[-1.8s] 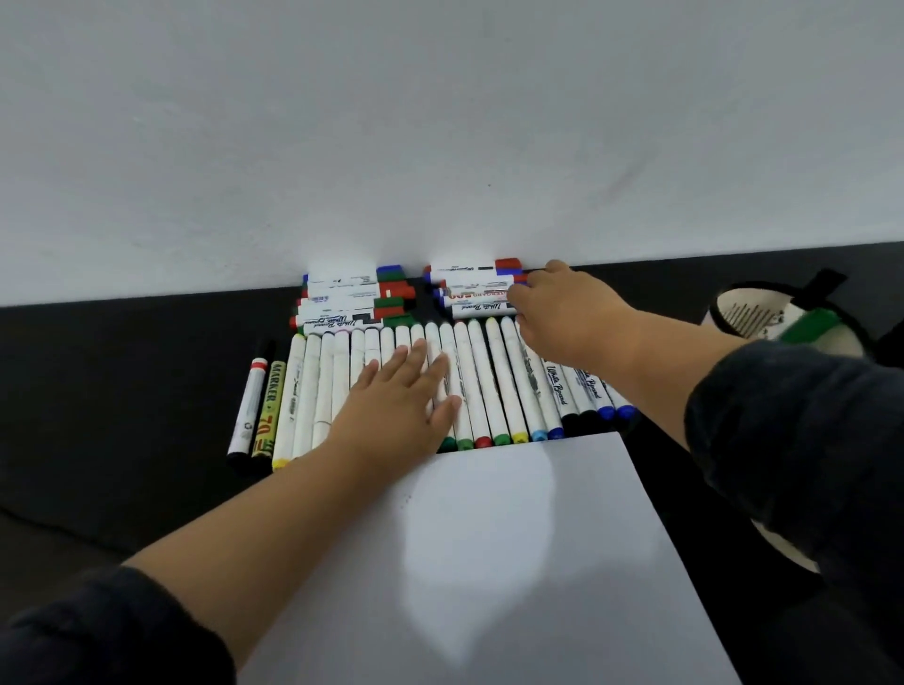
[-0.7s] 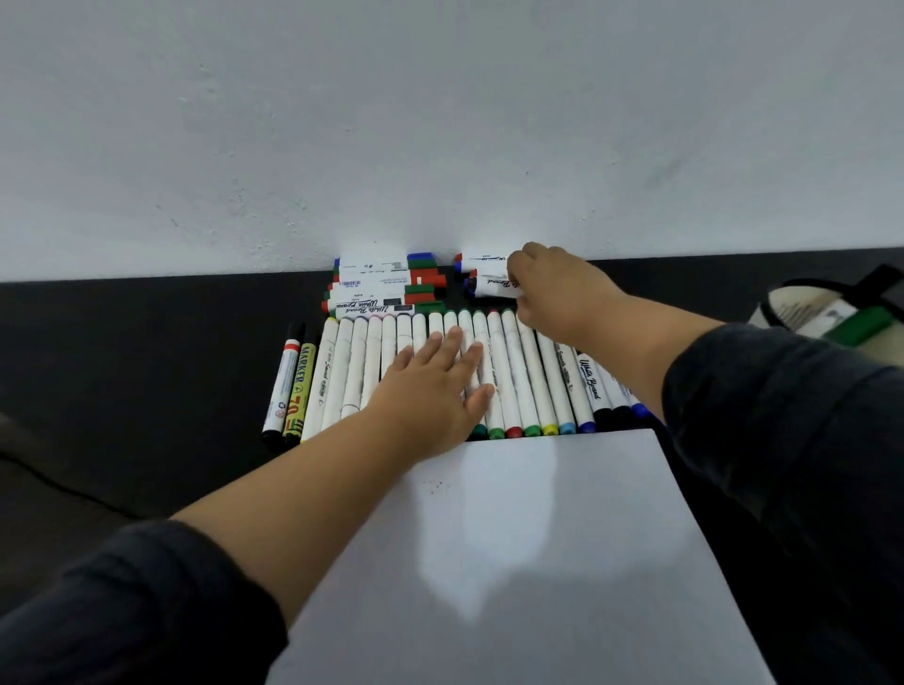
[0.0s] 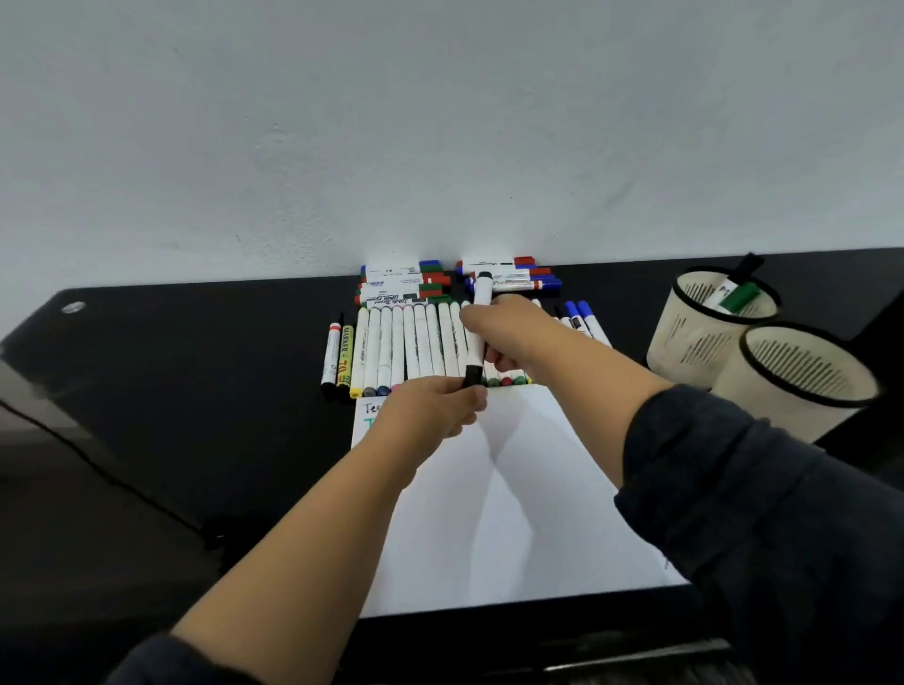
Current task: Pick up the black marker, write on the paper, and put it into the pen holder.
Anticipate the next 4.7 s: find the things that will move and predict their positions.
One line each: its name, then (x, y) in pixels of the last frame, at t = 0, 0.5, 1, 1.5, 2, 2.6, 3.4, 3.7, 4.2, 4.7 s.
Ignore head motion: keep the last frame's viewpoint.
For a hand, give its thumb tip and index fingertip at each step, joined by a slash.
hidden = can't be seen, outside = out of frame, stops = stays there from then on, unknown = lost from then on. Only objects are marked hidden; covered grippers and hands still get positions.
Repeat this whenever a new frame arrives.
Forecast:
white marker with black cap: (479, 328) (425, 419) (422, 426) (417, 427) (462, 412) (417, 396) (410, 408) (407, 412) (412, 410) (418, 410)
left hand: (484, 387)/(488, 396) (412, 473)/(408, 472) (403, 489)/(414, 503) (391, 486)/(399, 499) (353, 484)/(361, 484) (313, 450)/(309, 426) (313, 448)/(309, 426) (316, 449)/(312, 427) (318, 449)/(317, 427) (320, 450)/(324, 430)
right hand: (465, 318)/(471, 332) (412, 387)/(409, 418) (416, 408)/(408, 441) (414, 405)/(405, 431) (465, 386)/(453, 418) (382, 389)/(400, 403) (386, 399)/(402, 413) (387, 408)/(406, 417) (393, 407)/(408, 416) (399, 403)/(416, 417)

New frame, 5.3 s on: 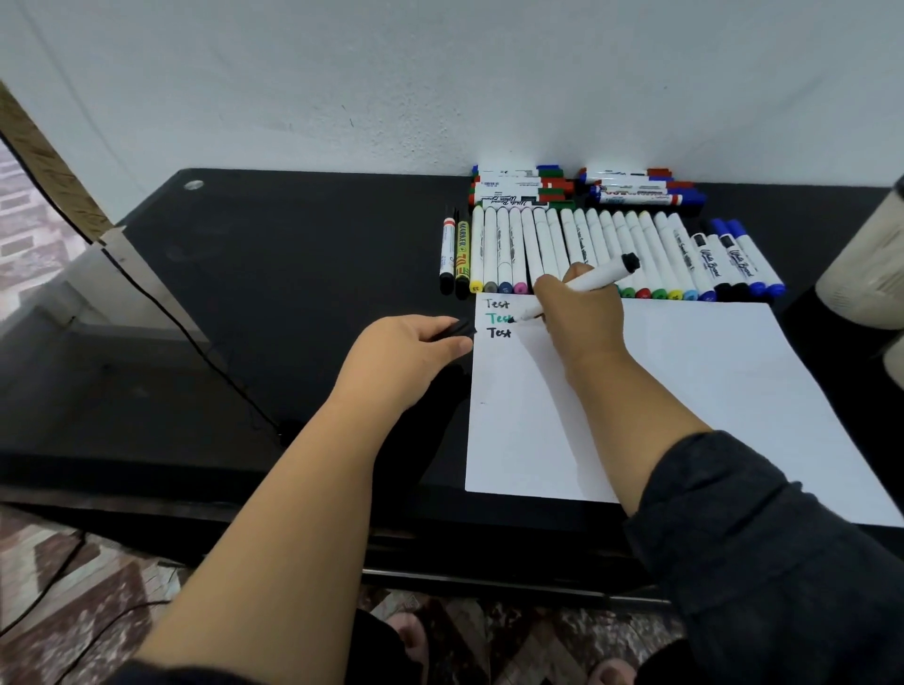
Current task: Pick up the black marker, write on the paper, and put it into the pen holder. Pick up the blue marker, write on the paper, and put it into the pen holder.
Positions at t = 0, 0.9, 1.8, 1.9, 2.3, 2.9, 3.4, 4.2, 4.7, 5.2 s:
white marker with black cap: (571, 291) (627, 307) (611, 320) (617, 320) (632, 286) (854, 203) outside outside hidden hidden
left hand: (469, 332)/(461, 309) (547, 352)/(548, 323) (555, 352)/(559, 336) (557, 355)/(565, 340) (571, 334)/(581, 323) (765, 208)/(773, 226) (697, 251)/(666, 221) (646, 256)/(626, 225) (612, 241)/(600, 214) (610, 242)/(605, 212)
right hand: (546, 289)/(573, 297) (564, 260)/(577, 310) (583, 312)/(595, 319) (586, 312)/(597, 317) (619, 257)/(625, 283) (784, 225)/(759, 199) outside (901, 192)/outside (873, 145)/(863, 145) (701, 185)/(691, 179)

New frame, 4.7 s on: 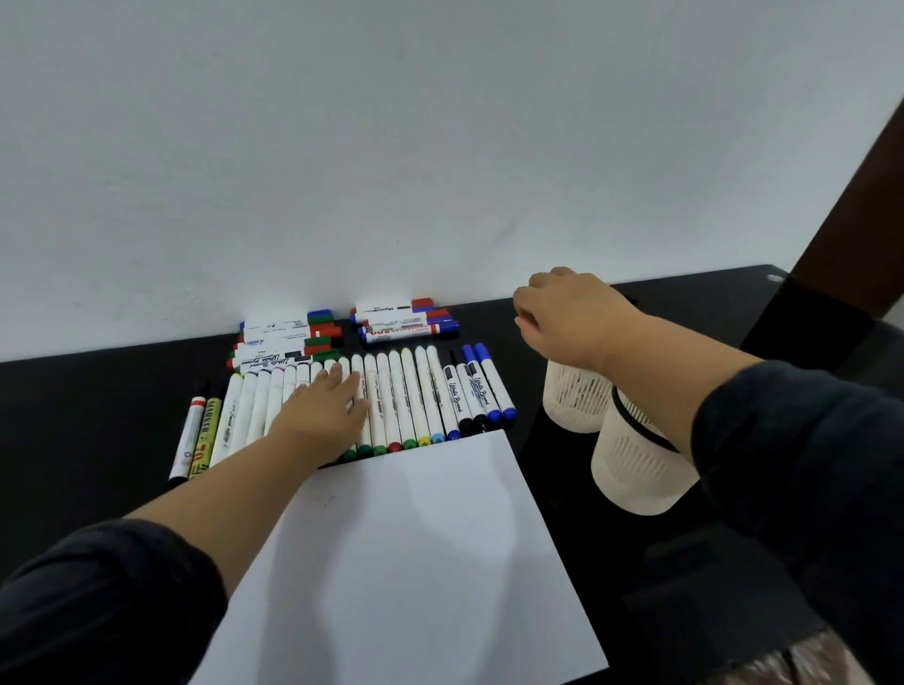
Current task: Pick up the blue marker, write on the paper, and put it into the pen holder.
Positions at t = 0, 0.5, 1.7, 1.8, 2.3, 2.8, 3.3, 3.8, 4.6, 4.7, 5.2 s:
blue-capped marker with red band: (411, 331) (411, 331) (394, 329) (394, 330) (389, 351) (278, 508) (259, 582) (259, 587) (240, 585) (245, 580) (241, 577)
left hand: (362, 393)/(355, 363) (360, 395)/(358, 362) (358, 398)/(358, 364) (359, 399)/(358, 366) (356, 405)/(351, 368) (299, 586)/(312, 570) (223, 677)/(227, 632) (226, 679)/outside outside outside/(209, 684) (176, 682)/outside
right hand: (512, 307)/(516, 300) (428, 330)/(424, 322) (412, 322)/(396, 312) (412, 325)/(397, 314) (394, 355)/(383, 338) (251, 509)/(264, 501) (201, 571)/(224, 577) (227, 562)/(227, 607) (208, 576)/(197, 632) (212, 572)/(195, 626) (218, 576)/(194, 615)

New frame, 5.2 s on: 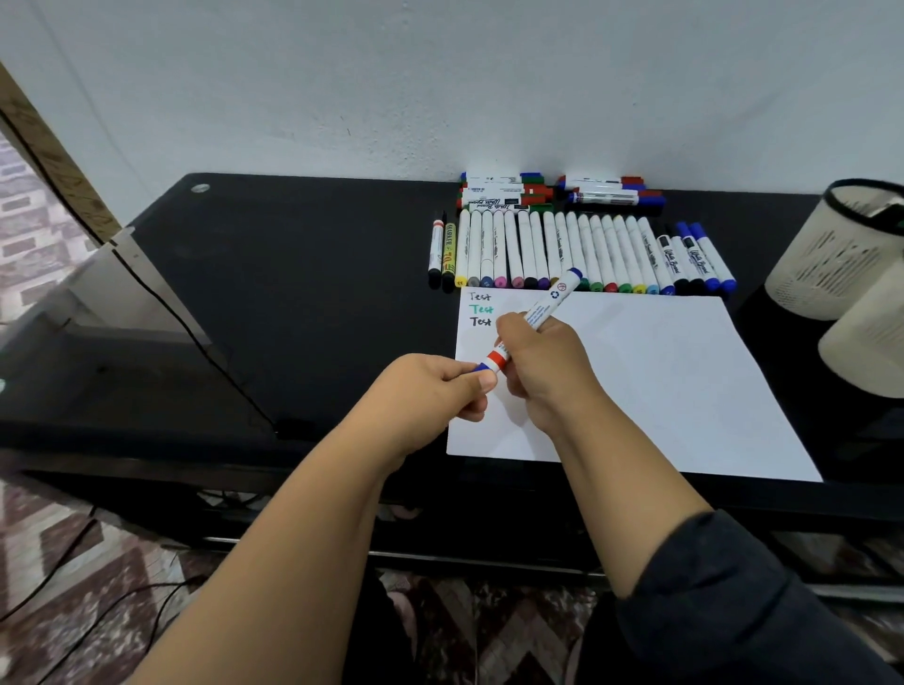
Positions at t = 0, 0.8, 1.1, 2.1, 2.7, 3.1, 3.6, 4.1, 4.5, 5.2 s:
blue-capped marker with red band: (528, 322) (549, 283) (535, 296) (540, 301) (544, 299) (547, 298) (572, 282) (577, 305) (557, 316) (566, 316)
left hand: (490, 368)/(494, 381) (443, 308)/(434, 299) (433, 307)/(421, 296) (439, 312)/(427, 299) (442, 313)/(432, 302) (444, 317)/(436, 303) (468, 331)/(460, 308) (509, 356)/(503, 326) (501, 345)/(488, 319) (504, 343)/(512, 335)
right hand: (502, 323)/(494, 338) (506, 276)/(523, 294) (501, 293)/(519, 306) (508, 302)/(527, 307) (515, 303)/(530, 309) (520, 303)/(536, 307) (529, 281)/(551, 287) (528, 301)/(554, 315) (522, 282)/(516, 305) (538, 310)/(549, 312)

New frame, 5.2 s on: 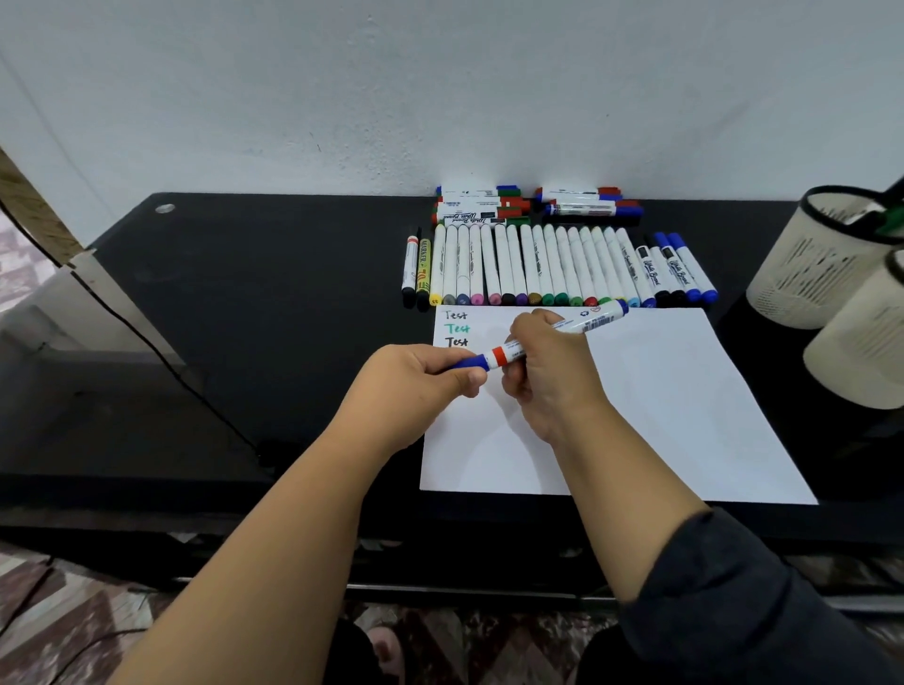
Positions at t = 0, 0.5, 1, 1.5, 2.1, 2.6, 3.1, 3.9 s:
blue-capped marker with red band: (542, 336) (545, 312) (628, 282) (858, 198) (846, 182) (827, 195) (830, 201) (836, 201)
left hand: (478, 367)/(486, 359) (490, 350)/(485, 332) (582, 303)/(570, 293) (701, 204)/(661, 202) (611, 259)/(586, 233) (593, 267)/(566, 236) (592, 269)/(565, 237) (570, 258)/(542, 223)
right hand: (514, 331)/(524, 333) (547, 286)/(541, 309) (636, 282)/(625, 240) (842, 192)/(819, 169) (831, 193)/(845, 178) (806, 195)/(824, 183) (804, 196)/(819, 216) (660, 179)/(663, 176)

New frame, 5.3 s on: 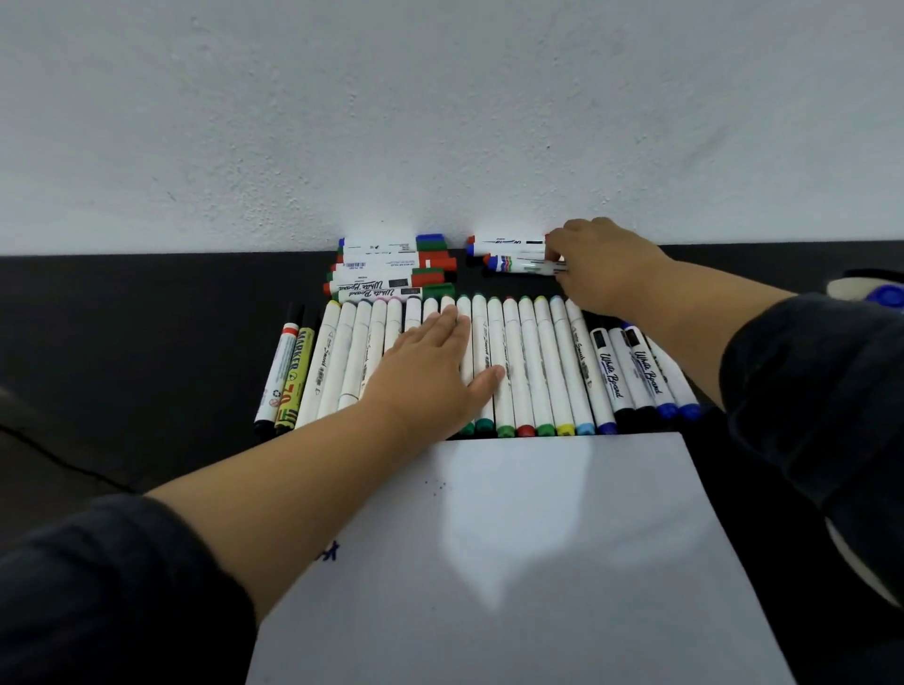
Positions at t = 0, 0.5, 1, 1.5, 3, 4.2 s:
blue-capped marker with colorful label: (542, 267) (555, 327) (436, 503) (367, 615) (434, 553) (368, 570)
left hand: (498, 361)/(467, 302) (545, 407)/(511, 344) (434, 626)/(440, 568) outside/(331, 672) (211, 660)/(219, 575) (186, 597)/(198, 530)
right hand: (564, 265)/(550, 248) (538, 333)/(537, 322) (421, 502)/(435, 509) (344, 569)/(355, 602) (410, 504)/(385, 541) (322, 535)/(351, 592)

